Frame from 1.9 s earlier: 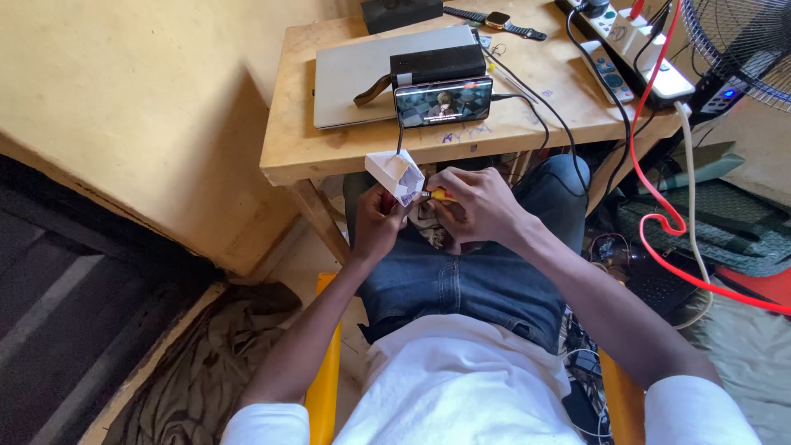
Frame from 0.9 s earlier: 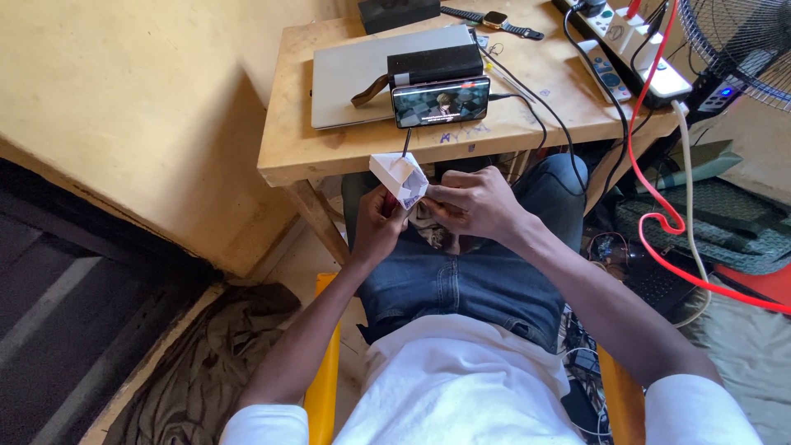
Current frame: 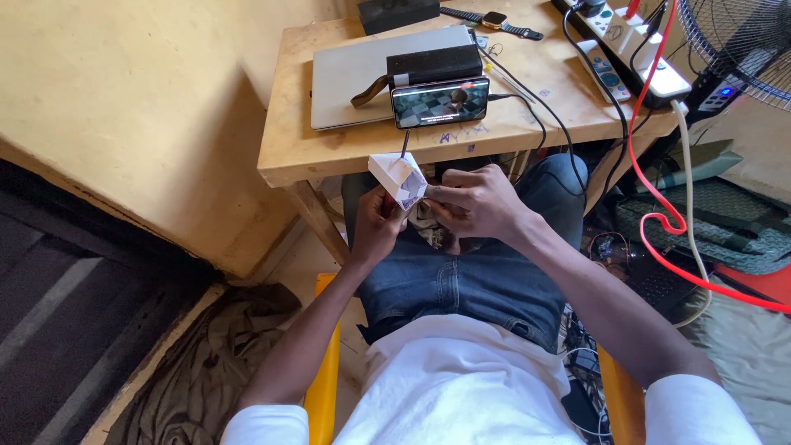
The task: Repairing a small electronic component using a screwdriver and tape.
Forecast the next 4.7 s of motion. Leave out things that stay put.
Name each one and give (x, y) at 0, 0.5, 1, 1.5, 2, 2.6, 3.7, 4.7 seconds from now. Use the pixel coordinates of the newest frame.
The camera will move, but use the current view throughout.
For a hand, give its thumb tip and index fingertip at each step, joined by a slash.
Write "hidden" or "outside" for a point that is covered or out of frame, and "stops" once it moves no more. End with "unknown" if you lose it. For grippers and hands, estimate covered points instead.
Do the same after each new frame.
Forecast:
small white paper box: (398, 178) (398, 177) (389, 175) (389, 175) (391, 177) (377, 170) (377, 174) (380, 176)
yellow and red screwdriver: hidden (440, 198) (437, 194) (438, 196) (437, 196) (435, 190) (420, 209) (411, 218)
dark red screwdriver with black shaft: (391, 200) (391, 201) (384, 200) (383, 201) (384, 201) (376, 199) stops
left hand: (410, 200)/(406, 206) (414, 201)/(406, 205) (412, 197)/(401, 202) (412, 197)/(402, 204) (406, 197)/(401, 203) (398, 187)/(400, 189) (397, 194)/(394, 194) (406, 190)/(397, 194)
right hand: (426, 199)/(431, 203) (428, 200)/(422, 192) (429, 199)/(421, 192) (432, 205)/(424, 193) (431, 202)/(422, 194) (431, 196)/(430, 181) (411, 236)/(411, 219) (414, 241)/(414, 236)

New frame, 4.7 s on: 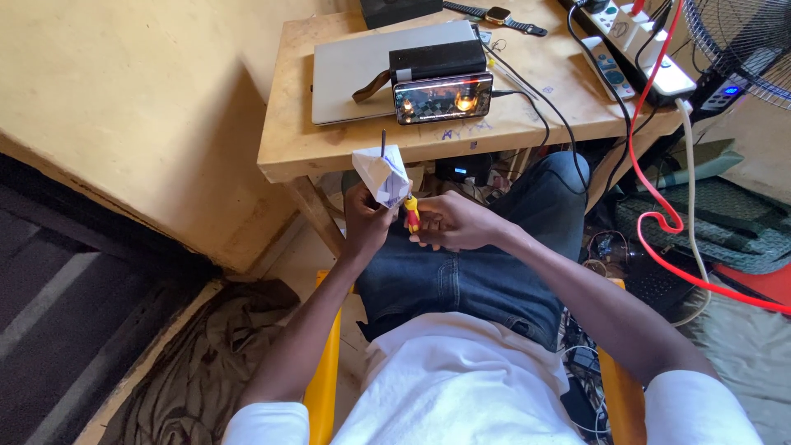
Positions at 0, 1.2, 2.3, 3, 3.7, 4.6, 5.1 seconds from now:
small white paper box: (382, 174) (394, 159) (386, 162) (384, 161) (391, 165) (397, 181) (400, 183)
yellow and red screwdriver: (413, 216) (443, 176) (443, 175) (472, 159) (448, 174) (451, 182) (434, 187)
dark red screwdriver with black shaft: (377, 201) (393, 184) (388, 189) (387, 190) (394, 194) (400, 207) (402, 210)
left hand: (408, 188)/(399, 192) (399, 188)/(404, 187) (398, 189)/(397, 191) (396, 187)/(406, 186) (403, 193)/(414, 194) (401, 205)/(401, 215) (413, 206)/(413, 214)
right hand: (415, 239)/(416, 235) (448, 197)/(449, 180) (443, 186)/(446, 177) (469, 167)/(473, 168) (435, 177)/(441, 163) (444, 186)/(450, 177) (438, 190)/(429, 186)

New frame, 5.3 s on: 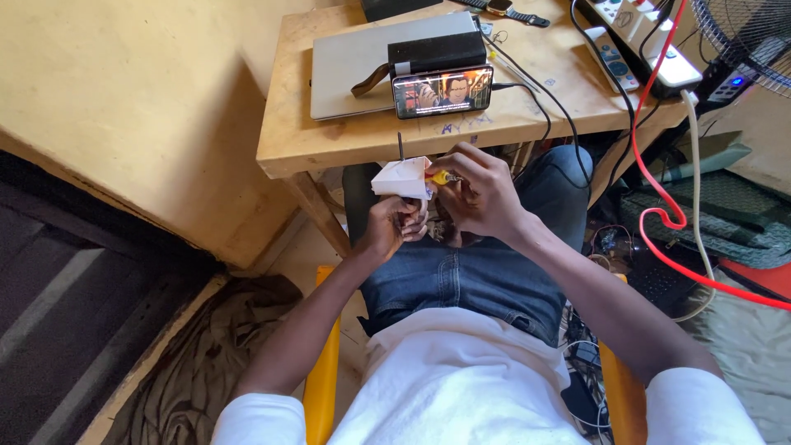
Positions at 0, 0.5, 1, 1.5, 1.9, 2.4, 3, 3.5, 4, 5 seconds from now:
small white paper box: (400, 178) (399, 178) (397, 180) (392, 186) (392, 190) (392, 193) (392, 189) (387, 189) (393, 193) (394, 195)
yellow and red screwdriver: (435, 177) (432, 174) (428, 180) (421, 187) (415, 189) (412, 190) (419, 191) (408, 187) (408, 190) (415, 199)
left hand: (413, 207)/(413, 215) (371, 175)/(417, 214) (375, 174)/(427, 173) (386, 182)/(407, 173) (382, 185)/(412, 181) (373, 179)/(414, 181) (387, 184)/(407, 176) (379, 179)/(401, 171) (377, 181)/(403, 172) (383, 185)/(408, 178)
right hand: (437, 181)/(430, 175) (445, 171)/(435, 165) (432, 186)/(432, 181) (428, 192)/(429, 191) (422, 195)/(424, 198) (423, 192)/(423, 199) (424, 194)/(415, 184) (413, 195)/(412, 179) (421, 187)/(414, 179) (422, 188)/(419, 193)

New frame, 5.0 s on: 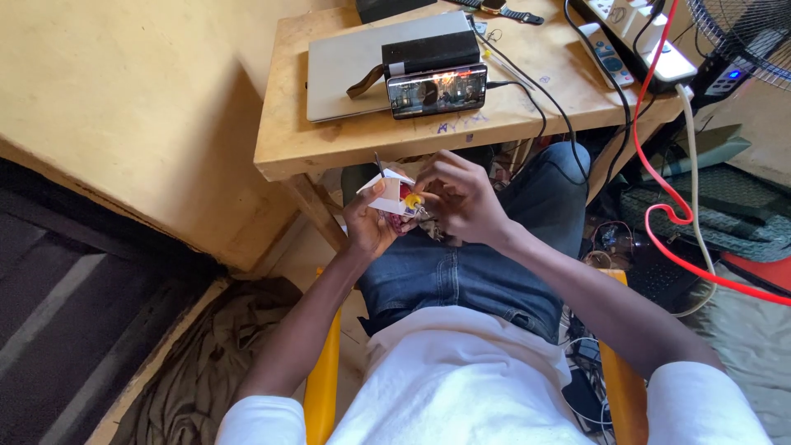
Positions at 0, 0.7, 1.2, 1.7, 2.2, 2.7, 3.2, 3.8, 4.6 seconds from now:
yellow and red screwdriver: (410, 198) (416, 200) (414, 200) (405, 198) (399, 179) (397, 177) (394, 184) (408, 189) (403, 197)
left hand: (379, 185)/(404, 177) (383, 189)/(409, 187) (380, 187)/(406, 185) (376, 179)/(407, 181) (366, 170)/(393, 170) (365, 174)/(387, 161) (360, 177)/(389, 165) (375, 180)/(390, 166) (371, 182)/(394, 166)
right hand: (417, 187)/(414, 192) (426, 194)/(423, 185) (424, 194)/(422, 181) (417, 202)/(413, 185) (406, 200)/(409, 192) (405, 204)/(390, 193) (407, 215)/(396, 210) (411, 195)/(415, 199) (413, 209)/(411, 207)

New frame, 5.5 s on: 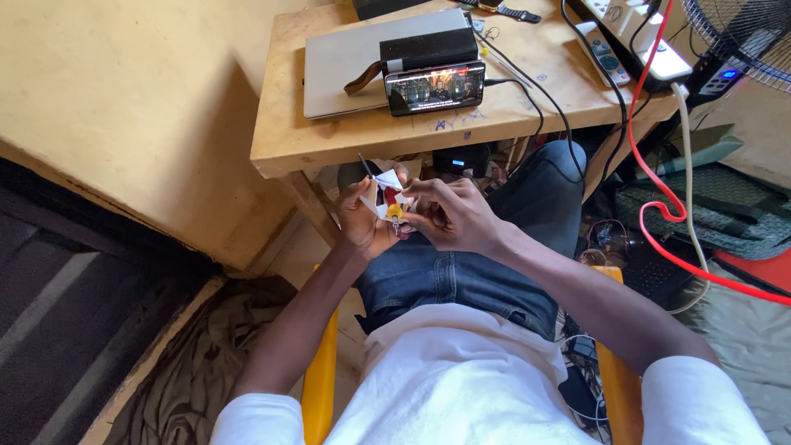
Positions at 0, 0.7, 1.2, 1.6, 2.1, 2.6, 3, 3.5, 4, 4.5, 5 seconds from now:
small white paper box: (383, 194) (384, 194) (391, 198) (390, 200) (386, 200) (385, 202) (385, 202) (387, 202) (388, 209) (387, 210) (386, 198)
yellow and red screwdriver: (393, 208) (399, 210) (411, 198) (409, 198) (406, 200) (403, 203) (403, 204) (407, 206) (409, 215) (407, 218) (406, 201)
left hand: (367, 175)/(404, 173) (370, 180)/(406, 177) (380, 184)/(412, 168) (386, 193)/(404, 178) (383, 188)/(400, 183) (380, 187)/(397, 184) (381, 186)/(395, 182) (387, 187)/(398, 184) (393, 190)/(401, 190) (391, 192)/(400, 193) (380, 173)/(400, 181)
right hand: (405, 211)/(404, 192) (402, 221)/(389, 203) (415, 206)/(405, 186) (408, 208)/(403, 190) (407, 209)/(403, 193) (403, 216)/(407, 194) (402, 216)/(400, 193) (407, 215)/(402, 204) (413, 224)/(409, 215) (417, 221)/(405, 218) (413, 212)/(403, 196)

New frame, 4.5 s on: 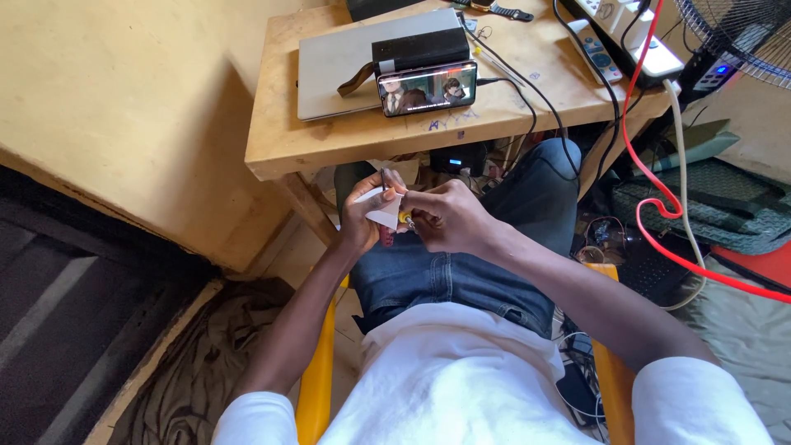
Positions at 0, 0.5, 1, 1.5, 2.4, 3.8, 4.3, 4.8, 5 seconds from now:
small white paper box: (384, 209) (383, 197) (379, 184) (378, 178) (383, 183) (381, 178) (382, 178) (367, 176) (350, 171)
yellow and red screwdriver: (404, 216) (403, 199) (391, 181) (385, 167) (388, 162) (380, 166) (379, 166) (365, 161) (348, 156)
dark red screwdriver with black shaft: (386, 230) (393, 227) (389, 216) (395, 205) (404, 193) (405, 189) (404, 189) (392, 186) (375, 178)
left hand: (388, 191)/(397, 192) (377, 172)/(397, 180) (364, 159)/(386, 168) (356, 167)/(375, 167) (371, 174)/(371, 162) (378, 181)/(390, 153) (379, 179)/(389, 152) (362, 175)/(373, 149) (345, 167)/(352, 147)
right hand: (414, 219)/(402, 217) (410, 210)/(399, 194) (402, 205)/(404, 191) (397, 223)/(407, 212) (410, 206)/(406, 194) (408, 205)/(407, 190) (407, 205)/(406, 189) (406, 201)/(403, 180) (398, 174)/(395, 146)

